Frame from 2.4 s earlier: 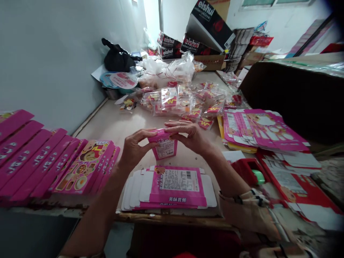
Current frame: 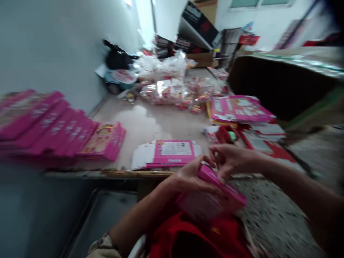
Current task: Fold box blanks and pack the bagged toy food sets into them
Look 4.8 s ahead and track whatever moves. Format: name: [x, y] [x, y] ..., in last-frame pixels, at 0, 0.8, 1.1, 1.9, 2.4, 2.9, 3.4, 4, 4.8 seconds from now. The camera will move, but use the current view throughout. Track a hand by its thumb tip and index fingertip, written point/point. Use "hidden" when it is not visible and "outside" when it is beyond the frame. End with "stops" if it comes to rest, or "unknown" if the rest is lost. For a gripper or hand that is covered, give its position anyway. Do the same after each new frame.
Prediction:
pink toy food box: [211, 196] [92, 131] [105, 127] stops
pink toy food box: [173, 151] [173, 151] [174, 150] [174, 138] [170, 138] [183, 131] [193, 181] [196, 176] [193, 162]
left hand: [222, 193]/[212, 169] [106, 157]/[111, 141] [177, 154]/[176, 141] [181, 137]/[174, 144] [181, 135]/[178, 134] [182, 114]/[178, 120] [178, 151]/[179, 153] [192, 151]/[190, 152] [187, 141]/[183, 145]
right hand: [212, 179]/[213, 164] [188, 172]/[189, 175] [194, 156]/[193, 157] [179, 147]/[177, 145] [175, 136]/[173, 136] [193, 127]/[205, 117] [198, 147]/[195, 154] [203, 152]/[199, 153] [231, 146]/[229, 135]

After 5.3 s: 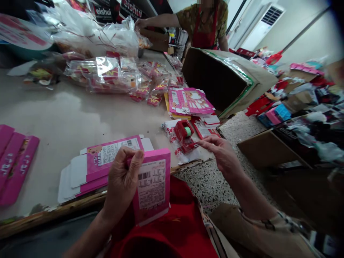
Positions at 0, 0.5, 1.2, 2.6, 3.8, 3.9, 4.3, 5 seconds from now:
pink toy food box: [152, 186] [166, 187] [162, 196] [62, 142] [81, 141] [82, 143] [85, 152] [93, 152]
left hand: [143, 152]/[138, 162] [176, 150]/[171, 159] [184, 178]/[175, 165] [77, 136]/[50, 105] [114, 142]/[43, 113] unknown
right hand: [198, 142]/[200, 145] [200, 152]/[203, 156] [178, 169]/[181, 166] unknown

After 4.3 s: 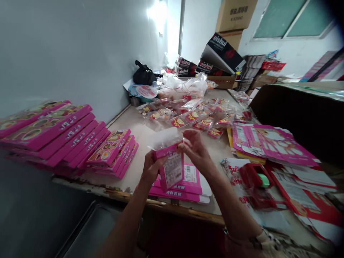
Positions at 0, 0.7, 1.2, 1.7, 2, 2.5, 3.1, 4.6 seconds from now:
pink toy food box: [171, 165] [175, 168] [175, 172] [176, 172] [173, 173] [202, 227] [215, 239] outside
left hand: [166, 158]/[163, 154] [166, 155]/[165, 157] [171, 167]/[167, 160] [172, 162]/[170, 157] [171, 169]/[169, 161] [200, 178]/[197, 183] [223, 199]/[216, 204] outside/[241, 236]
right hand: [177, 144]/[180, 136] [184, 154]/[185, 161] [184, 166]/[175, 156] [186, 161]/[177, 153] [185, 165]/[175, 158] [299, 189]/[289, 189] [294, 206]/[293, 211] [241, 227]/[242, 226]

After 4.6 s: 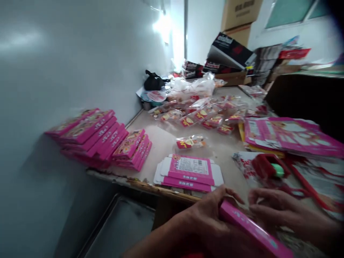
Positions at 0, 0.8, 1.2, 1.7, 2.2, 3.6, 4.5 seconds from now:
pink toy food box: [250, 233] [128, 140] stops
pink toy food box: [189, 168] [189, 168] [190, 166] [202, 182] [193, 180] [212, 212] [217, 216]
left hand: [257, 257]/[249, 211] [169, 164]/[171, 157] [190, 170]/[191, 157] [198, 184]/[200, 183] [201, 177]/[199, 179] [200, 176]/[195, 170] [211, 195]/[205, 188]
right hand: [251, 207]/[255, 210] [216, 192]/[218, 199] [219, 177]/[217, 173] [211, 192]/[211, 192] [201, 182]/[195, 179] [221, 179]/[214, 175] [221, 197]/[216, 186]

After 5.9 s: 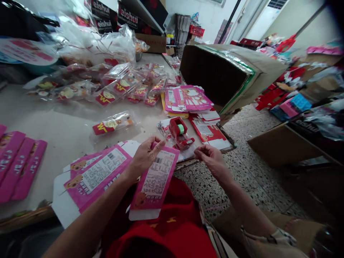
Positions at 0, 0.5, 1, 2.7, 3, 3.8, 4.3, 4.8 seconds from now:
pink toy food box: [156, 179] [158, 180] [162, 182] [58, 189] [73, 180] [75, 165] [69, 168] [81, 153]
bagged toy food set: [113, 125] [113, 125] [113, 125] [110, 127] [116, 131] [133, 181] [126, 160] hidden
left hand: [165, 142]/[161, 148] [182, 151]/[183, 135] [188, 154]/[194, 141] [24, 216]/[31, 214] [97, 168]/[76, 144] [85, 178]/[74, 140] [91, 174]/[93, 145] [97, 161]/[100, 126]
right hand: [191, 149]/[194, 152] [197, 142]/[198, 143] [191, 146]/[190, 150] [108, 132]/[101, 119] [109, 134]/[110, 126] [103, 170]/[92, 157] [126, 158]/[125, 134] [106, 145]/[108, 147]

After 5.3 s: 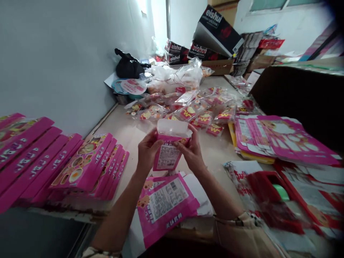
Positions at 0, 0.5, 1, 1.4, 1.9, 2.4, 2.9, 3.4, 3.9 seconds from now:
pink toy food box: [169, 149] [162, 150] [163, 158] [162, 162] [162, 163] [196, 211] outside outside outside
left hand: [164, 141]/[161, 132] [153, 146]/[153, 140] [151, 148]/[151, 147] [156, 150]/[155, 145] [159, 162]/[157, 152] [192, 178]/[190, 181] [237, 223]/[232, 224] [252, 236]/[245, 238] [265, 234]/[257, 240]
right hand: [176, 141]/[186, 124] [173, 141]/[170, 142] [174, 146]/[166, 141] [167, 150]/[164, 144] [172, 155]/[164, 150] [329, 197]/[321, 185] [323, 223]/[311, 224] [329, 229]/[322, 225] [327, 252]/[326, 248]

